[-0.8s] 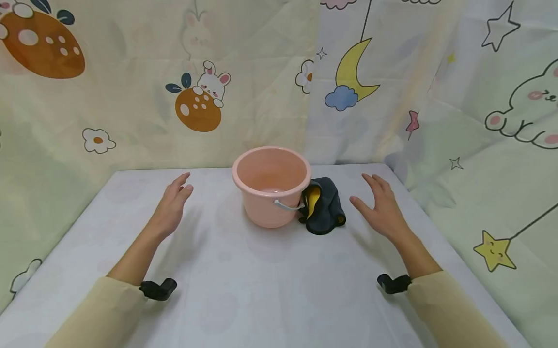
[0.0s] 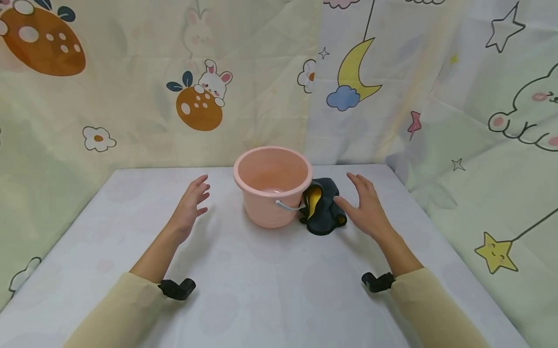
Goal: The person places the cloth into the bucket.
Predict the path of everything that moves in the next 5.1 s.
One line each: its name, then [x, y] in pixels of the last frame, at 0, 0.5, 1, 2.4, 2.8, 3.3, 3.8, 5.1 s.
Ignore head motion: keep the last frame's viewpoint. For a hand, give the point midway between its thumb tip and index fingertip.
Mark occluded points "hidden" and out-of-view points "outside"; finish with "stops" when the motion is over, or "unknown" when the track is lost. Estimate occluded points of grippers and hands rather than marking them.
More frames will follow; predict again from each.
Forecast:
dark gray and yellow cloth: [323, 206] [323, 206] [323, 206] [319, 206] [318, 206] [318, 205] [322, 200] [335, 189]
left hand: [206, 180] [224, 177] [237, 172] stops
right hand: [345, 186] [333, 187] [322, 184] [322, 193] [321, 196] [325, 193] [330, 187] [349, 173]

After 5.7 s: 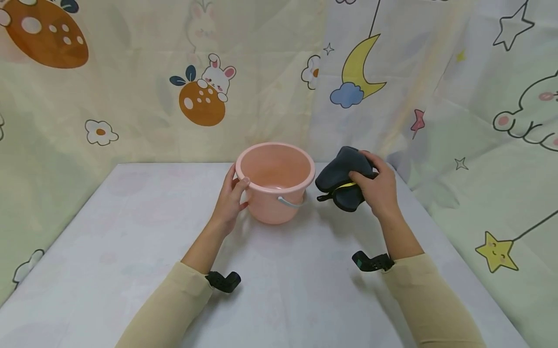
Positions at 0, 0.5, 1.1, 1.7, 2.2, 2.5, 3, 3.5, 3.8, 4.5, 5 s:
dark gray and yellow cloth: [344, 179] [348, 171] [351, 158] [348, 145] [340, 139] [330, 138] [306, 148] [290, 159] [283, 163] [274, 166] [269, 170]
right hand: [359, 161] [362, 152] [366, 137] [361, 123] [354, 114] [344, 113] [315, 124] [294, 137] [287, 143] [277, 149] [272, 156]

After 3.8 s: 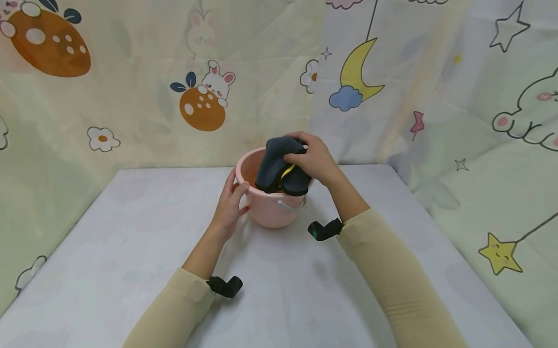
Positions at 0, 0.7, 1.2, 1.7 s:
dark gray and yellow cloth: [282, 166] [273, 169] [269, 173] [268, 177]
right hand: [286, 147] [276, 152] [271, 160] [270, 170]

